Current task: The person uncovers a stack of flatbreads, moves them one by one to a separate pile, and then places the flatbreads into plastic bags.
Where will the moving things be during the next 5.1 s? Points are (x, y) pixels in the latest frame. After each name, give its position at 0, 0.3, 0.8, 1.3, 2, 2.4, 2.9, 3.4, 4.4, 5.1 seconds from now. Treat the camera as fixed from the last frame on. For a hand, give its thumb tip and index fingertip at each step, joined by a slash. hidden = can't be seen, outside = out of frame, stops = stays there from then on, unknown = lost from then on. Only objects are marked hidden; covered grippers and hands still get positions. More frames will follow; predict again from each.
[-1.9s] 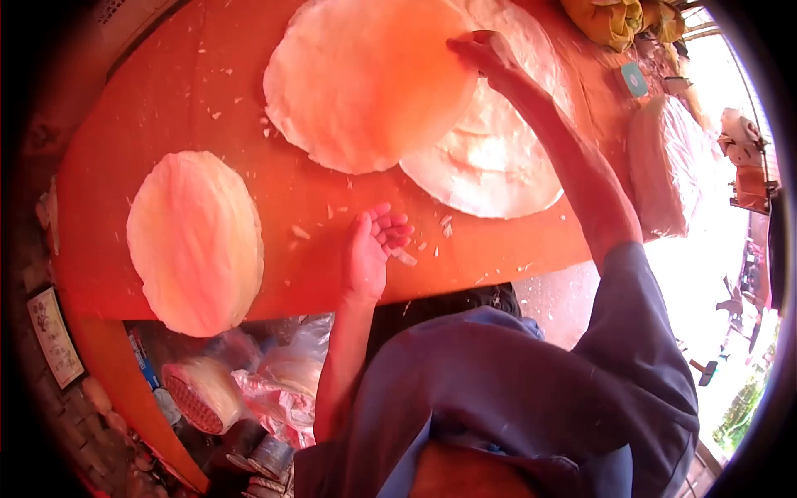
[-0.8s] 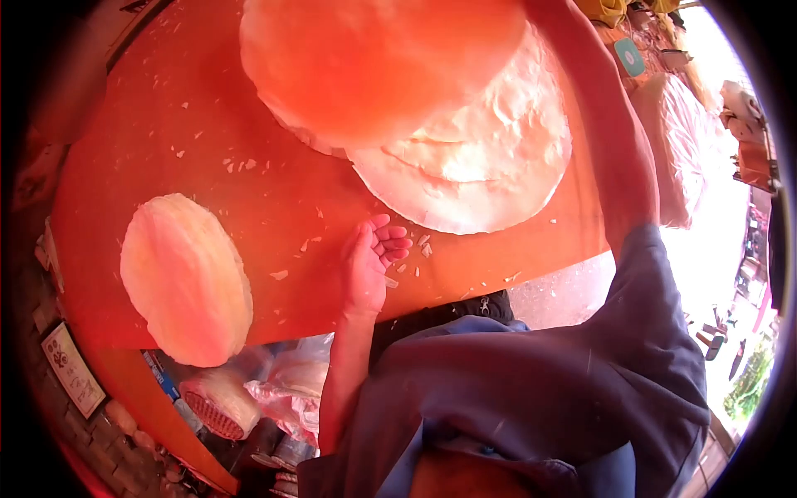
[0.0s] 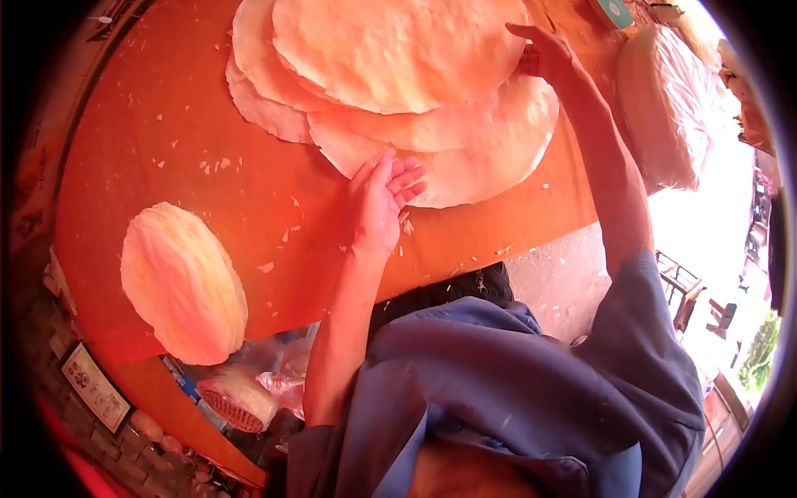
thin round flatbread: (398, 40) (394, 39) (413, 67) (400, 46) (395, 146) (468, 55) (314, 119) (343, 170) (349, 161) (322, 219)
thin round flatbread: (467, 149) (467, 149) (467, 149) (467, 149) (467, 149) (467, 149) (467, 149) (467, 149) (511, 107) (396, 89)
thin stack of flatbreads: hidden hidden hidden hidden (280, 151) (328, 156) (341, 198) (351, 177) (349, 167) (326, 202)
left hand: (384, 158)/(398, 152) (399, 146)/(405, 142) (387, 133)/(402, 121) (375, 131)/(391, 117) (295, 187)/(317, 165) (300, 193)/(316, 172) (314, 249)/(335, 225) (318, 273)/(334, 246) (296, 236)/(289, 220) (288, 251)/(279, 234)
right hand: (507, 24)/(506, 36) (502, 9)/(491, 10) (506, 76)/(505, 81) (490, 76)/(469, 63) (518, 218)/(496, 209) unknown

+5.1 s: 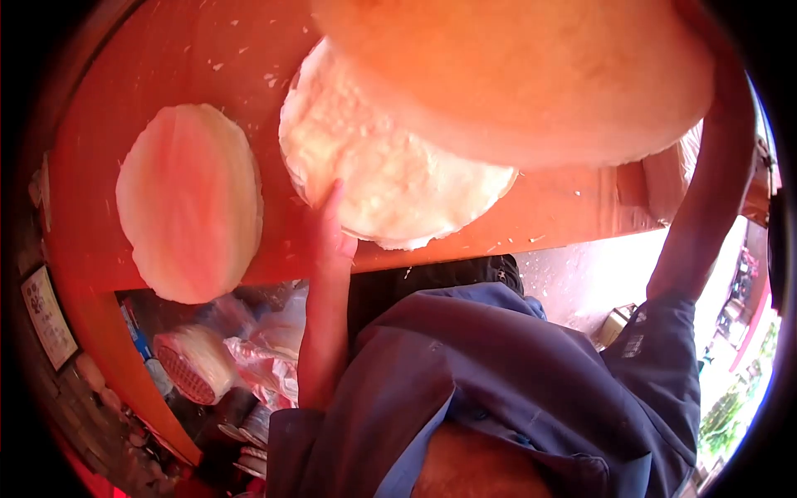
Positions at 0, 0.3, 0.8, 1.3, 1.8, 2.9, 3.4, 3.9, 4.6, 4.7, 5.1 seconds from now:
thin round flatbread: (523, 62) (408, 124) (401, 130) (404, 124) (399, 187) hidden hidden hidden hidden hidden hidden
thin round flatbread: (353, 38) (353, 38) (353, 38) (502, 3) (423, 54) (385, 97) hidden hidden hidden hidden hidden
thin stack of flatbreads: (396, 147) (401, 137) (401, 129) (404, 123) (395, 156) (373, 120) (412, 154) (417, 140) (419, 153) stops
left hand: (343, 182)/(331, 166) (333, 189)/(327, 171) (305, 193)/(318, 170) (333, 188)/(324, 171) (327, 188)/(321, 173) (284, 200)/(331, 159) (259, 202)/(282, 165) (324, 172)/(314, 162) (348, 210)/(343, 167) (353, 211)/(349, 163) (368, 214)/(359, 169)
right hand: (681, 6)/(676, 1) (517, 136)/(515, 133) (550, 97)/(554, 117) (558, 1)/(555, 1) (595, 16)/(576, 4) (416, 192)/(394, 176) (553, 30)/(527, 16) (496, 77)/(494, 75) (455, 223)/(442, 141) (442, 251)/(416, 183) (462, 215)/(439, 184)

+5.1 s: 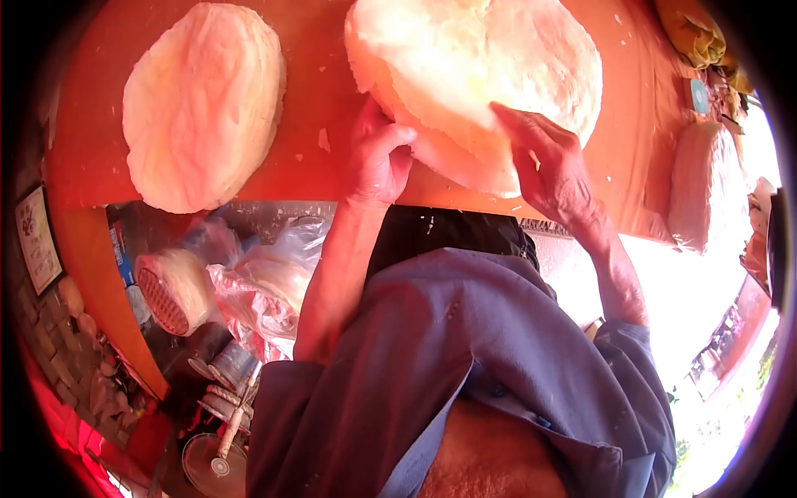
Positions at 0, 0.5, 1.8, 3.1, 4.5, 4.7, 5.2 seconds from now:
thin stack of flatbreads: (476, 77) (474, 72) (474, 78) (444, 86) (190, 121) (195, 122) hidden
thick stack of flatbreads: (203, 107) (203, 107) (203, 107) (203, 107) (203, 107) (203, 107) (207, 134)
left hand: (410, 124)/(408, 79) (418, 131)/(414, 84) (404, 123)/(406, 83) (335, 100)/(329, 93) (132, 184)/(133, 177) (133, 201)/(136, 194) (134, 212)/(145, 182)
right hand: (512, 151)/(497, 110) (474, 164)/(480, 120) (510, 157)/(499, 123) (552, 53)/(555, 69) (224, 39)/(235, 35) (220, 18)/(250, 4) (251, 8)/(268, 10)

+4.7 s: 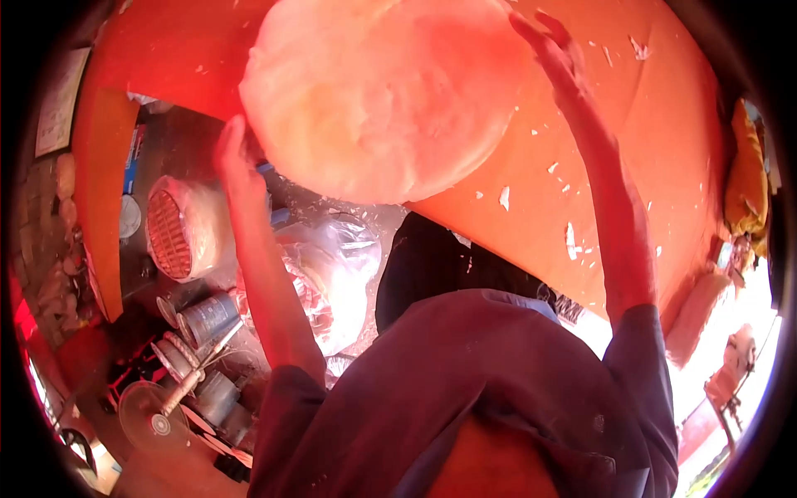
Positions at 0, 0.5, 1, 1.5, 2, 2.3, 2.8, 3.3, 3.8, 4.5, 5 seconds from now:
thick stack of flatbreads: (386, 95) (382, 106) (387, 106) (379, 99) (382, 82) (383, 76) (384, 73) (392, 77) stops
white woven sack: (296, 299) (296, 299) (296, 299) (296, 299) (296, 299) (296, 299) (296, 299) (296, 299) (290, 300) (188, 111) (216, 57)
left hand: (241, 120)/(241, 113) (245, 136)/(271, 108) (254, 146)/(276, 111) (252, 146)/(277, 114) (357, 91)/(325, 50) (359, 103)/(326, 61) (358, 104)/(321, 67) (306, 157)/(282, 133) (272, 301)/(273, 304) (116, 127)/(121, 122) (180, 74)/(161, 70)
right hand: (508, 24)/(516, 28) (510, 29)/(502, 35) (526, 30)/(492, 27) (508, 43)/(496, 44) (421, 140)/(420, 82) (420, 136)/(409, 74) (388, 50)/outside (317, 36)/outside (321, 36)/outside (306, 37)/outside (299, 37)/outside

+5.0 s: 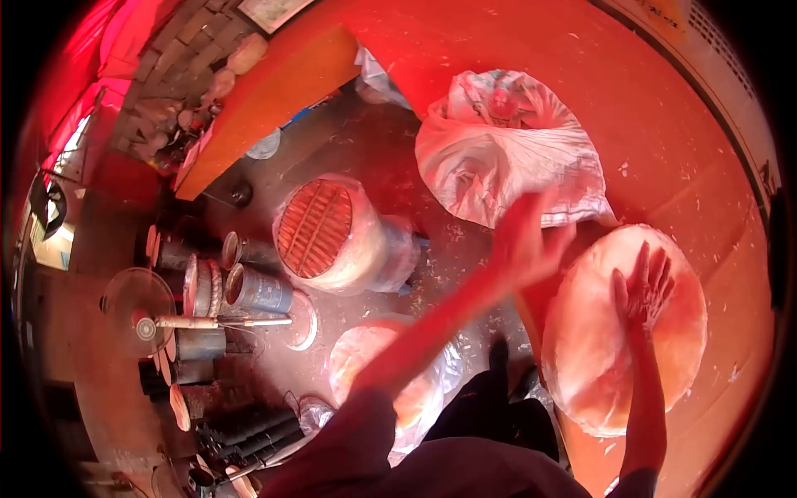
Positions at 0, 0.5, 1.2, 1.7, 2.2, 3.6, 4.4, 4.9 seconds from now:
thick stack of flatbreads: (624, 329) (624, 329) (624, 329) (612, 343) (613, 334) (608, 370) (639, 375) (581, 422)
left hand: (568, 227)/(550, 188) (560, 335)/(543, 312) (540, 360)/(553, 362) (547, 360)/(563, 359) (547, 352)/(568, 348) (536, 352)/(555, 348) (491, 396)/(492, 393) (377, 432)/(366, 421)
right hand: (619, 270)/(649, 242) (650, 283)/(663, 263) (626, 433)/(601, 424) (619, 431)/(586, 418) (653, 432)/(626, 403) (635, 446)/(630, 430) (663, 442)/(665, 430) (523, 479)/(527, 466)

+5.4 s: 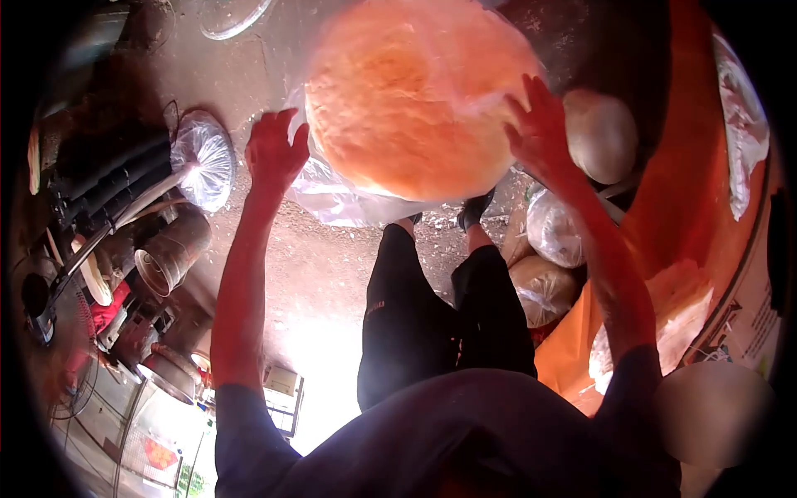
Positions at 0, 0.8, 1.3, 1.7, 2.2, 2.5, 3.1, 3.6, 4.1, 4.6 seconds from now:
thick stack of flatbreads: (658, 321) (658, 321) (658, 321) (658, 321) (658, 321) (658, 321) (640, 325) (640, 333) (642, 333) (635, 331)
left hand: (303, 128)/(287, 107) (335, 12)/(337, 5) (313, 89)/(308, 65) (313, 177)/(306, 142) (387, 229)/(400, 211) (437, 274)/(441, 251) (626, 304)/(635, 308) (658, 330)/(665, 318) (660, 341)/(656, 316) (643, 334)/(643, 315)
right hand: (512, 121)/(509, 98) (502, 26)/(490, 28) (544, 95)/(533, 92) (505, 246)/(504, 237) (482, 202)/(478, 171) (491, 275)/(502, 245) (673, 367)/(674, 357) (677, 356)/(674, 338) (673, 360)/(671, 342) (667, 359)/(666, 344)

